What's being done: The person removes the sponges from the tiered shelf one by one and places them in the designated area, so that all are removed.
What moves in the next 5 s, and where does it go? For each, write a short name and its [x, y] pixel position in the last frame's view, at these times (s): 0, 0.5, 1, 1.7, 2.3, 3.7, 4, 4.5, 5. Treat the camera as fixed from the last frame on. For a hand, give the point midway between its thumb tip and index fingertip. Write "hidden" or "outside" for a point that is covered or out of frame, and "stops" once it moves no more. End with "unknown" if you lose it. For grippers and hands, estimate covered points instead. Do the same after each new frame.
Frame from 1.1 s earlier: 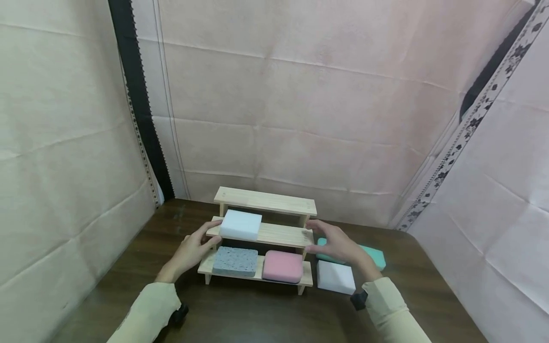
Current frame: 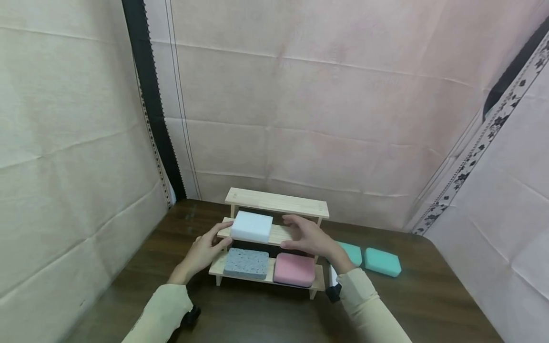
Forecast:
white sponge: [252, 227] [252, 226] [252, 227] [259, 227] [270, 228] [311, 234] [320, 235] [337, 243] [354, 251]
right hand: [280, 231] [269, 227] [263, 227] [270, 227] [282, 228] [322, 236] [331, 237] [349, 245] [365, 253]

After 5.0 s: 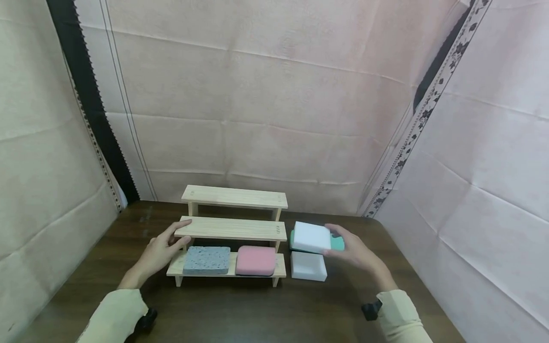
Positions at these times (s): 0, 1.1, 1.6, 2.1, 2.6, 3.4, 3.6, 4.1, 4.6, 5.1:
white sponge: [312, 237] [340, 255] [346, 263] [349, 269] stops
right hand: [322, 238] [350, 253] [354, 261] [356, 267] [356, 265] [344, 258] [340, 256] [323, 248] [304, 246] [290, 252]

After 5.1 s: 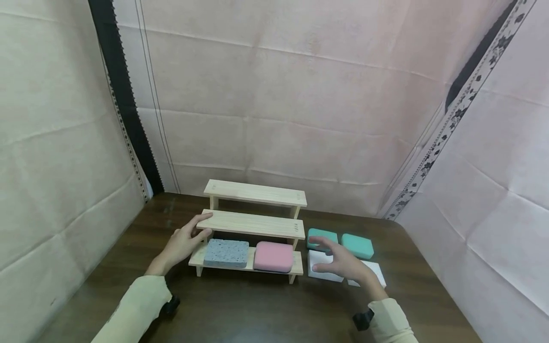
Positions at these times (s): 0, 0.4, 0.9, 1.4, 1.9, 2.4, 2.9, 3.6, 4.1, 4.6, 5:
pink sponge: [274, 256] [274, 256] [274, 256] [272, 257] [269, 257] [269, 258] [285, 263] [309, 269] [321, 281] [328, 288] [329, 293]
right hand: [308, 251] [298, 257] [290, 257] [285, 257] [280, 260] [277, 260] [294, 265] [318, 272] [328, 283] [335, 289] [336, 293]

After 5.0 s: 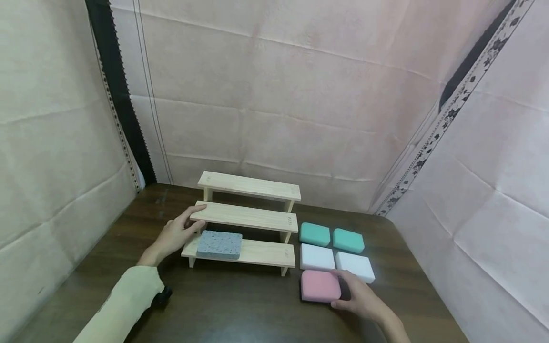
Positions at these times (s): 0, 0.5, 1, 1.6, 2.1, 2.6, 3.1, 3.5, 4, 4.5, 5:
speckled grey-blue sponge: [220, 245] [220, 245] [220, 245] [220, 245] [220, 245] [220, 245] [220, 247] [220, 246] [233, 245] [267, 246] [315, 253]
right hand: [327, 286] [325, 286] [323, 278] [308, 260] [286, 251] [257, 249] [233, 249] [229, 245] [243, 245] [276, 246] [324, 254]

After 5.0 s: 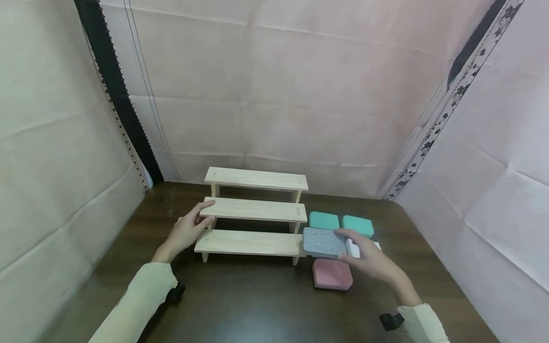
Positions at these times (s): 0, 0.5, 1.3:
speckled grey-blue sponge: [324, 243] [360, 256] [375, 280]
right hand: [333, 244] [370, 257] [384, 279]

